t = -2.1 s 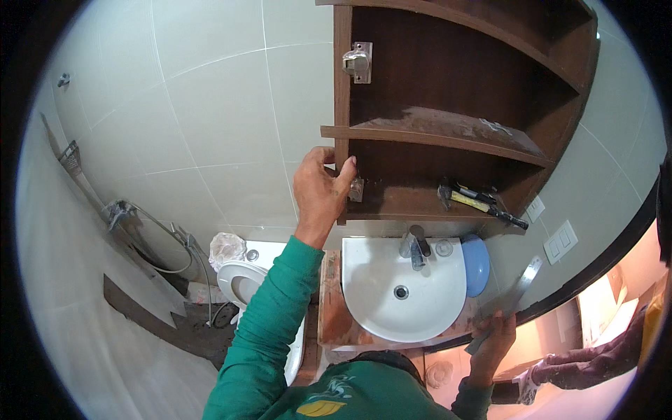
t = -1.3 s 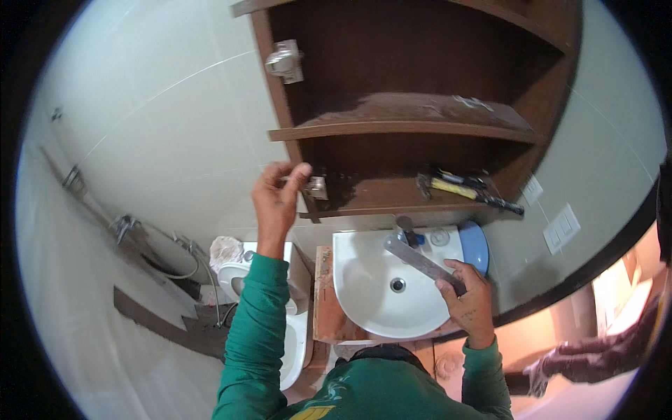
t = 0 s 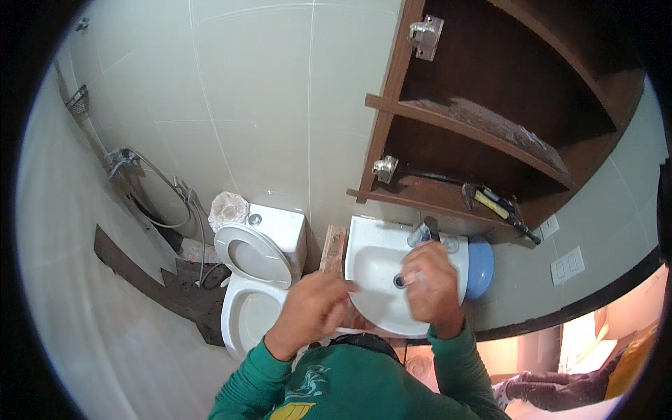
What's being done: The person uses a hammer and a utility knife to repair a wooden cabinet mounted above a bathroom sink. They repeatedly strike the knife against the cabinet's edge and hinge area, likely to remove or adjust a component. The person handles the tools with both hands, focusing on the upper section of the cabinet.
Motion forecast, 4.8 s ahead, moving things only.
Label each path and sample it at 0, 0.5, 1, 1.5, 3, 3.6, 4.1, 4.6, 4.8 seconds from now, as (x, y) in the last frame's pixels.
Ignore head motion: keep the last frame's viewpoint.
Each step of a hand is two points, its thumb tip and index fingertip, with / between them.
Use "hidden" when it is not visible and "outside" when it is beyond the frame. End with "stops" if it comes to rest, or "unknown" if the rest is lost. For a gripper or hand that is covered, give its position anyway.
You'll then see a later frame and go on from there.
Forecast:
left hand: (345, 302)/(349, 291) (406, 414)/(415, 403) (392, 127)/(366, 119) (384, 120)/(373, 122) (405, 84)/(389, 78) (394, 91)/(380, 73) outside outside outside
right hand: (406, 273)/(408, 272) (452, 312)/(455, 312) (436, 317)/(435, 309) (430, 317)/(431, 310) (430, 293)/(430, 292) (457, 310)/(457, 308) (442, 293)/(443, 290) (455, 287)/(454, 285) (454, 290)/(454, 289)

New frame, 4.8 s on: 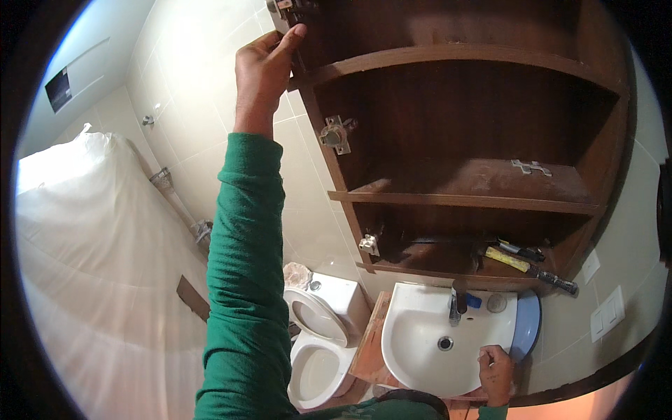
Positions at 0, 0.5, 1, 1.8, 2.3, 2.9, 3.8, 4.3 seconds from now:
black and gray utility knife: (519, 250) (519, 250) (519, 250) (519, 250) (519, 250) (519, 250) (525, 237) (530, 265)
left hand: (306, 29)/(298, 43) (305, 63)/(295, 56) (301, 22)/(289, 53) (321, 67)/(302, 58) (315, 39)/(300, 61) (280, 26)/(281, 29) (373, 375)/(376, 369) (399, 373)/(401, 356)
right hand: (484, 354)/(484, 353) (489, 360)/(488, 358) (483, 364)/(483, 361) (484, 368)/(483, 369) (482, 372)/(482, 370) (496, 359)/(497, 359) (534, 244)/(536, 234) (535, 278)/(540, 261)

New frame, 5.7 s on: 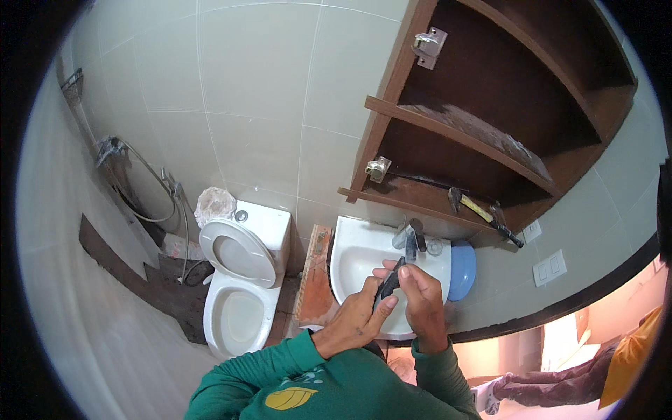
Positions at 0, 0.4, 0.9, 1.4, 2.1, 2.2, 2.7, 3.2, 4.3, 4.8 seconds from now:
black and gray utility knife: (388, 285) (381, 288) (384, 288) (381, 287) (391, 289) (389, 288) (369, 279) (376, 273) (425, 297) (426, 309)
left hand: (394, 298)/(384, 283) (387, 304)/(373, 291) (388, 304)/(371, 296) (380, 308)/(370, 278) (381, 304)/(383, 311) (379, 301)/(381, 311) (343, 293)/(371, 284) (367, 309)/(370, 294) (366, 291)/(369, 287) (409, 244)/(426, 237)
right hand: (404, 269)/(386, 266) (396, 269)/(379, 272) (401, 268)/(380, 272) (386, 288)/(378, 274) (396, 289)/(382, 276) (393, 291)/(381, 275) (356, 311)/(373, 272) (359, 297)/(375, 283) (419, 288)/(418, 275) (411, 299)/(410, 305)

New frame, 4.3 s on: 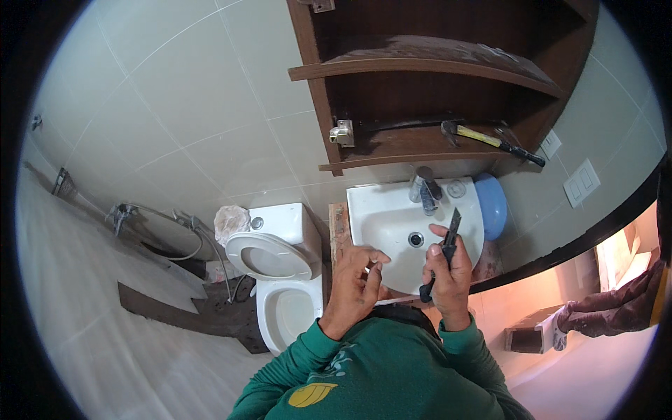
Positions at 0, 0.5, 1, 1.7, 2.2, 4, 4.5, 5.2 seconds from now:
black and gray utility knife: (443, 253) (450, 264) (481, 274) (454, 227) (401, 204) (344, 120) (387, 172) (422, 194)
left hand: (379, 263)/(383, 258) (409, 200)/(424, 186) (422, 143)/(422, 138) (450, 262)/(442, 230) (403, 225)/(395, 205) (360, 131)/(329, 110) (397, 171)/(390, 165) (422, 241)/(415, 174)
right hand: (434, 245)/(431, 230) (433, 258)/(435, 263) (467, 271)/(471, 275) (452, 223)/(436, 211) (405, 211)/(395, 180) (439, 178)/(436, 159) (412, 219)/(410, 184) (424, 196)/(413, 158)

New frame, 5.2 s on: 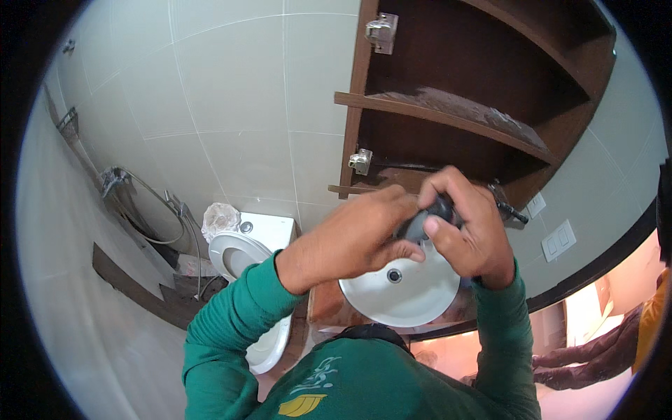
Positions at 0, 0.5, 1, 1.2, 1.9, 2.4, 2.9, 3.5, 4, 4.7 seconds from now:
black and gray utility knife: (424, 223) (378, 82) (382, 65) (367, 60) (301, 164) (251, 198) (370, 270) (387, 282) (373, 273) (336, 158)
yellow and black claw hammer: (498, 204) (498, 204) (498, 204) (498, 204) (498, 204) (498, 204) (498, 204) (498, 204) (498, 204) (482, 196)
left hand: (416, 262)/(420, 206) (413, 73)/(376, 67) (409, 54)/(364, 49) (401, 49)/(358, 46) (323, 167)/(300, 141) (251, 204)/(236, 179) (363, 293)/(352, 274) (380, 295)/(392, 300) (366, 286)/(371, 291) (341, 164)/(333, 150)
right hand: (428, 223)/(423, 191) (476, 160)/(473, 139) (474, 169)/(471, 161) (474, 173)/(470, 164) (346, 319)/(340, 295) (269, 406)/(281, 375) (383, 248)/(363, 236) (398, 257)/(372, 242) (380, 265)/(361, 246) (460, 187)/(471, 165)

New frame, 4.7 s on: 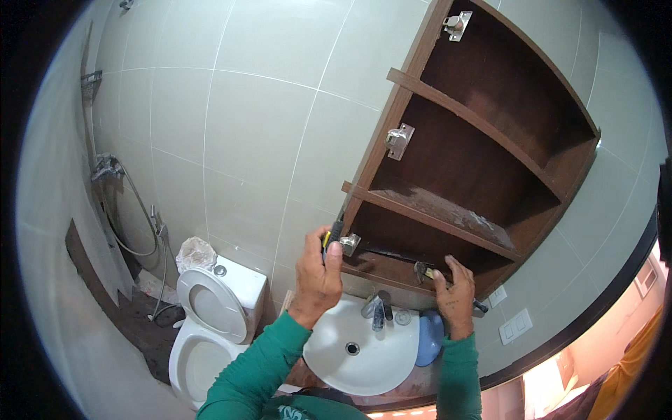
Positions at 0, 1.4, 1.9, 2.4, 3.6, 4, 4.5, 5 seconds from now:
black and gray utility knife: (333, 237) (350, 239) (356, 240) stops
yellow and black claw hammer: (449, 287) (469, 285) (459, 297) (448, 308) (445, 307) stops
left hand: (337, 244)/(331, 229) (357, 246)/(346, 231) (362, 247)/(351, 233) (362, 249)/(348, 232) stops
right hand: (431, 277)/(444, 260) (461, 280)/(464, 282) (454, 289)/(451, 300) (439, 300)/(440, 306) (430, 301)/(437, 305) stops

